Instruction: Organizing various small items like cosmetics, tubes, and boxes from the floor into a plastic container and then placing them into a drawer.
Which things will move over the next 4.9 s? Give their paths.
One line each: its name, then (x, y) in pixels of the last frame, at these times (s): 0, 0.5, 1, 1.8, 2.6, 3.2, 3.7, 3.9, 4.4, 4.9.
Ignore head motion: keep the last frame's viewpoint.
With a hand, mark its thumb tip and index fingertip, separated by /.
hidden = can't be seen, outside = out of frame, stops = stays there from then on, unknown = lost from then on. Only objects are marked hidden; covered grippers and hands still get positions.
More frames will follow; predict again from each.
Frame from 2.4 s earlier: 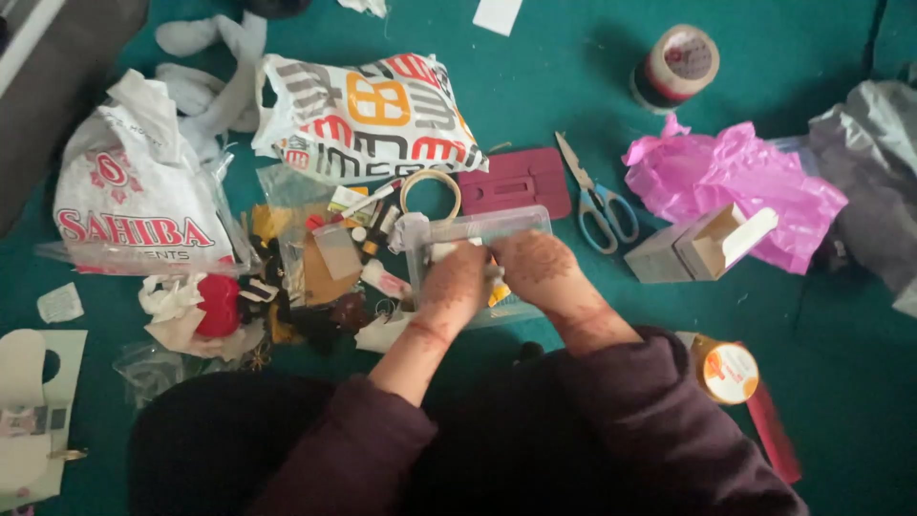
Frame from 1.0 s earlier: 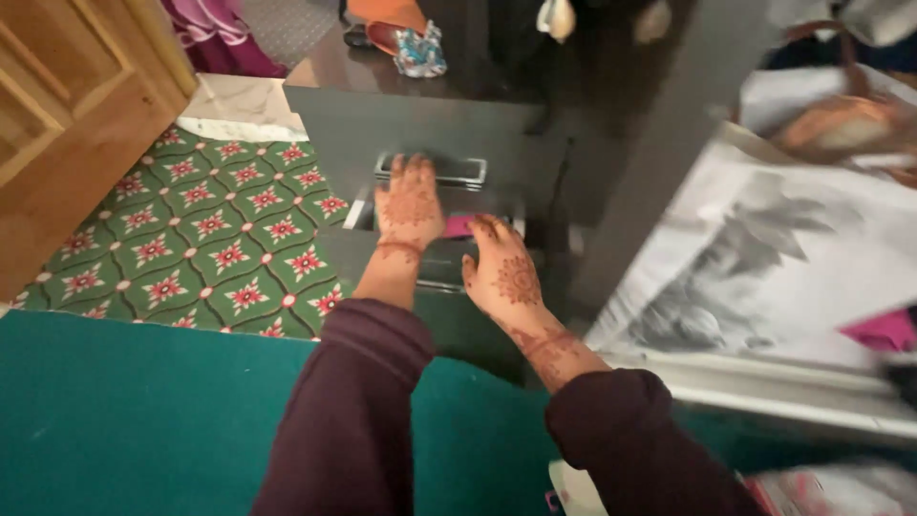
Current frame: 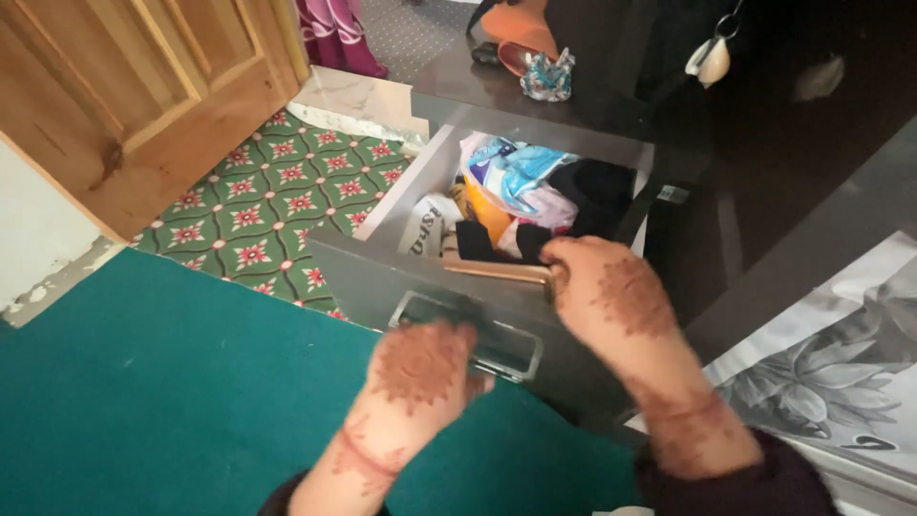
large grey drawer with chrome handle: (473, 308) (451, 322) (451, 322) (451, 322) (451, 322) (457, 307) (509, 244) (520, 221) (529, 167) (529, 167)
small grey drawer with chrome handle: (514, 296) (514, 296) (514, 296) (514, 296) (514, 296) (514, 296) (514, 296) (514, 296) (501, 272) (506, 260)
orange tube with white cap: (484, 209) (484, 209) (484, 209) (469, 189) (456, 328) (487, 322) (518, 228) (531, 203) (474, 335) (479, 270)
pink and white soft packet: (527, 239) hidden hidden hidden hidden (537, 161) (577, 289) (552, 257) (545, 252) (519, 258)
left hand: (496, 383)/(465, 348) (463, 277)/(445, 208) (450, 284)/(431, 222) (482, 254)/(433, 162) (454, 352)/(436, 286) (484, 336)/(458, 308) (507, 243)/(489, 200) (522, 235)/(508, 172) (482, 317)/(460, 318) (500, 265)/(492, 256)
right hand: (559, 264)/(542, 261) (485, 225)/(473, 215) (470, 234)/(472, 221) (477, 172)/(479, 163) (495, 236)/(489, 234) (551, 132)/(565, 111) (566, 211)/(572, 202) (561, 219)/(564, 207) (586, 232)/(586, 234) (542, 247)/(537, 248)

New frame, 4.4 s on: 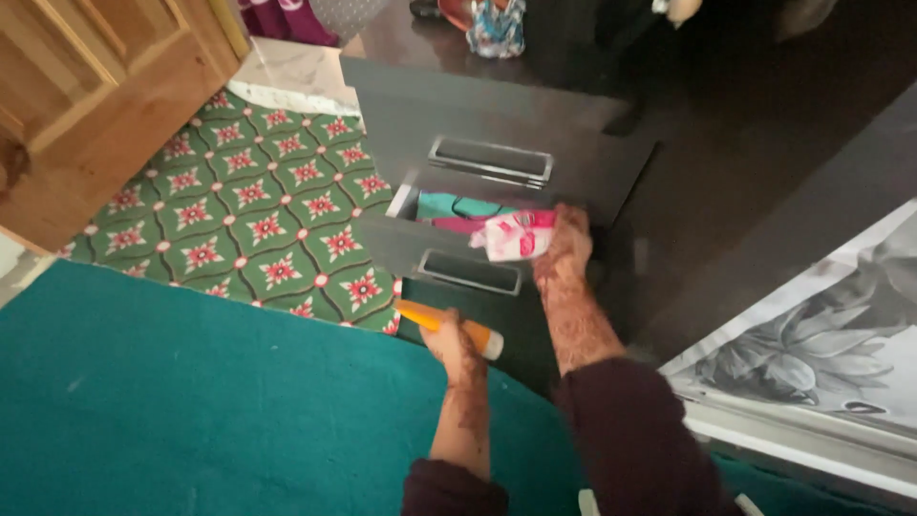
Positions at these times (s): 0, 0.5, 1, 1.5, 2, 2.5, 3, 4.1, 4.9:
small grey drawer with chrome handle: (470, 261) (476, 246) (469, 231) hidden hidden hidden hidden hidden hidden
orange tube with white cap: (449, 328) (449, 258) (487, 326) outside hidden hidden outside outside outside
pink and white soft packet: (516, 235) (490, 243) (502, 403) outside hidden hidden outside outside outside
left hand: (456, 308)/(433, 311) (470, 251)/(462, 242) (501, 322)/(502, 307) outside unknown
right hand: (558, 211)/(558, 212) (513, 228)/(509, 230) (530, 353)/(514, 350) outside unknown

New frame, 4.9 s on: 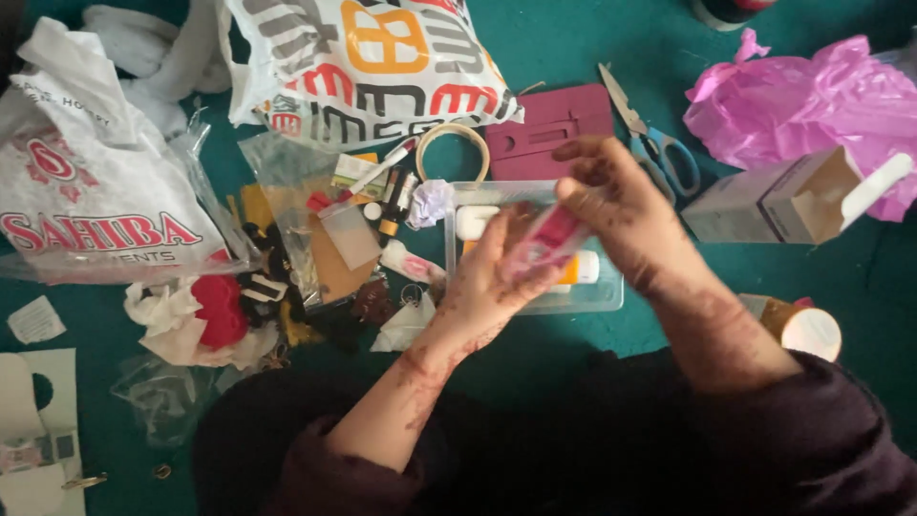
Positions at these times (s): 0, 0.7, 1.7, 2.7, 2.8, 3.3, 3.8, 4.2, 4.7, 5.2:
pink and white soft packet: (545, 241) (500, 352) stops
orange Vitamin C jar: (800, 330) (769, 317) (507, 234) (487, 227) (488, 226) (506, 250) stops
small round black jar: (559, 225) (565, 226) hidden (546, 227) (540, 228) (557, 228) stops
dark dropper bottle with gold collar: (397, 204) (397, 204) (397, 204) (397, 204) (397, 204) (397, 204) (397, 204) (397, 204) (395, 203) (593, 211)
thin black cosmetic stick: (388, 188) (388, 188) (388, 188) (388, 188) (388, 188) (391, 189) (335, 214) (287, 235) (313, 214) (423, 239)
left hand: (531, 253)/(518, 218) (548, 319)/(535, 291) (563, 326)/(535, 276) (489, 295)/(478, 274) (481, 287)/(470, 267) (430, 229)/(415, 239) (368, 258)/(381, 258) (292, 238)/(292, 232) (303, 217)/(308, 221) (426, 252)/(415, 246)
right hand: (556, 187)/(557, 150) (755, 327)/(823, 297) (514, 262)/(470, 210) (550, 230)/(537, 218) (549, 252)/(531, 212) (602, 243)/(602, 202) (608, 180)/(627, 165) (382, 219)/(404, 237) (415, 214)/(376, 184) (587, 245)/(588, 205)

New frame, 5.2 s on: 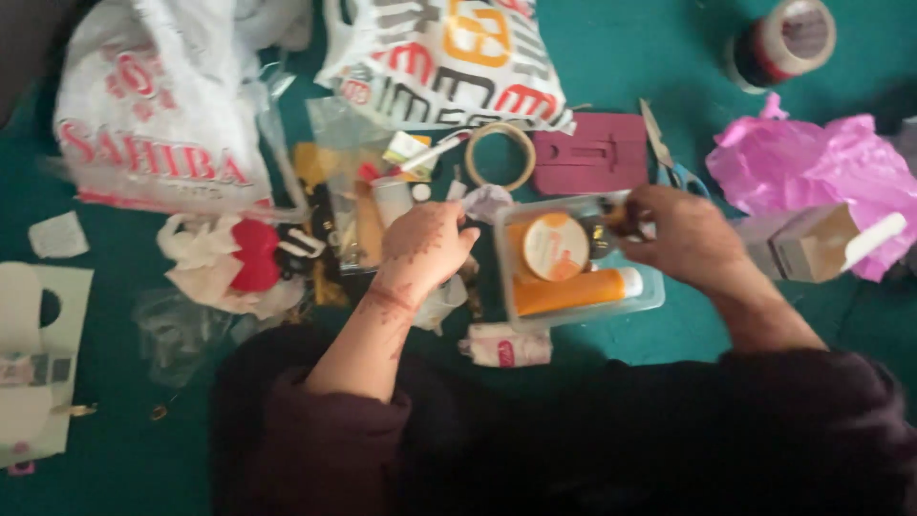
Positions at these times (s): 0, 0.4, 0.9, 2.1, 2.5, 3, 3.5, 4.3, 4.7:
pink and white soft packet: (507, 345) (507, 345) (507, 345) (527, 344) (485, 332) (641, 209) (596, 207) (581, 211) (597, 213)
dark dropper bottle with gold collar: (630, 221) (597, 236) (599, 230) (618, 249) stops
left hand: (475, 232)/(461, 226) (468, 230)/(452, 224) (401, 227)/(395, 212) (511, 308)/(511, 318) (485, 313)/(493, 296) (599, 270)/(604, 250) (584, 293)/(592, 243) (587, 292)/(597, 244) (591, 276)/(592, 225)
right hand: (623, 250)/(629, 214) (596, 254)/(602, 237) (579, 225)/(570, 215) (508, 224)/(525, 215) (677, 224)/(663, 189) (666, 222)/(670, 194) (627, 216)/(618, 211) (590, 218)/(588, 224) (603, 221)/(602, 218)

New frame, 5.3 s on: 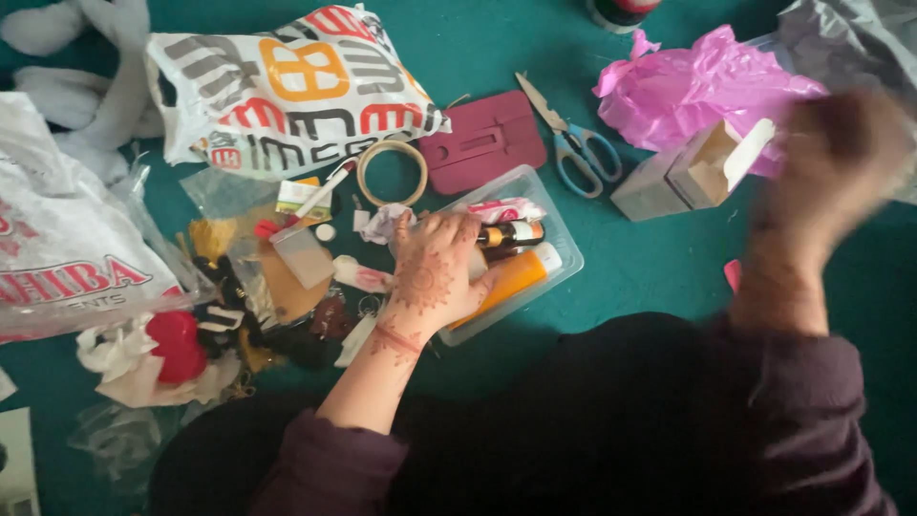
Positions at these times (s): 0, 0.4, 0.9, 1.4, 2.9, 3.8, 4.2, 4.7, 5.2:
pink and white soft packet: (504, 212) (504, 212) (484, 205) (408, 152) stops
orange Vitamin C jar: (451, 258) (456, 273) (456, 273) (456, 273) (456, 273) (456, 273) (456, 273) (458, 277) (407, 251)
white Recapro cardboard box: (688, 172) (687, 181) (710, 236) (716, 204) (413, 214) (321, 187) (277, 241) stops
white spray bottle: hidden hidden hidden hidden hidden (559, 154) (490, 223) (479, 219) (495, 204)
left hand: (501, 271)/(477, 221) (505, 264)/(490, 247) (478, 202)/(461, 169) (507, 232)/(484, 220) (415, 238)/(348, 192) (310, 254)/(244, 199) (437, 277)/(417, 220) (482, 310)/(447, 242) (428, 286)/(371, 217)
right hand: (793, 113)/(798, 129) (716, 152)/(713, 146) (745, 215)/(766, 196) (744, 211)/(810, 173) (464, 204)/(467, 186) (604, 125)/(628, 128) (485, 227)/(490, 216) (478, 234)/(466, 203) (482, 227)/(485, 197)

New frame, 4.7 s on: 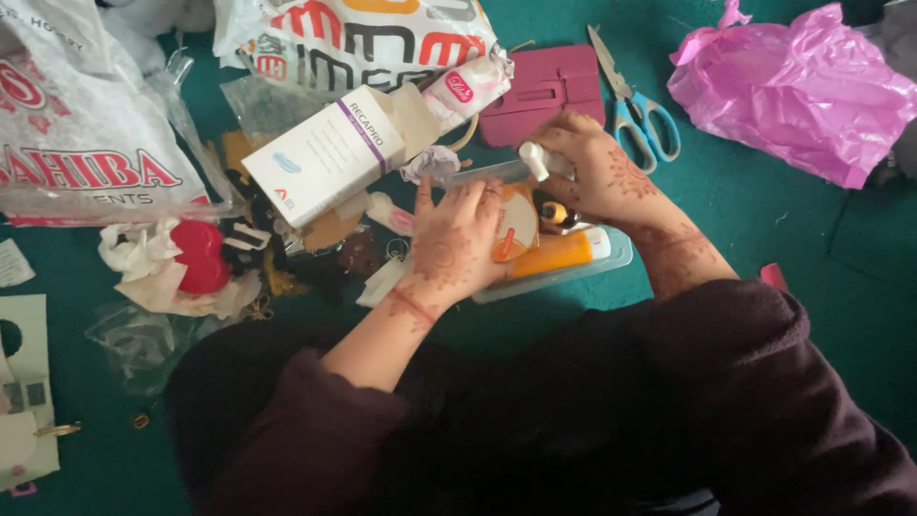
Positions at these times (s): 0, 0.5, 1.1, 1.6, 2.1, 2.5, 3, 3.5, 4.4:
orange Vitamin C jar: (504, 224) (463, 183) (412, 155) (439, 164) (446, 164) (442, 165) (442, 158) (524, 210) (474, 182)
dark dropper bottle with gold collar: (557, 215) (557, 215) (557, 215) (527, 226) (638, 142) (519, 203) (525, 215) (582, 202) (515, 222)
white spray bottle: (542, 162) (564, 147) (503, 205) (536, 189) stops
left hand: (519, 263)/(499, 185) (476, 226)/(432, 140) (451, 183)/(365, 104) (471, 199)/(401, 114) (479, 202)/(407, 117) (471, 200)/(405, 118) (475, 192)/(401, 111) (545, 246)/(507, 163) (500, 216)/(427, 139)
right hand: (531, 182)/(524, 146) (538, 174)/(548, 141) (525, 216)/(502, 190) (549, 223)/(548, 235) (665, 131)/(634, 115) (533, 211)/(533, 183) (537, 248)/(517, 207) (592, 237)/(594, 224) (524, 207)/(539, 223)

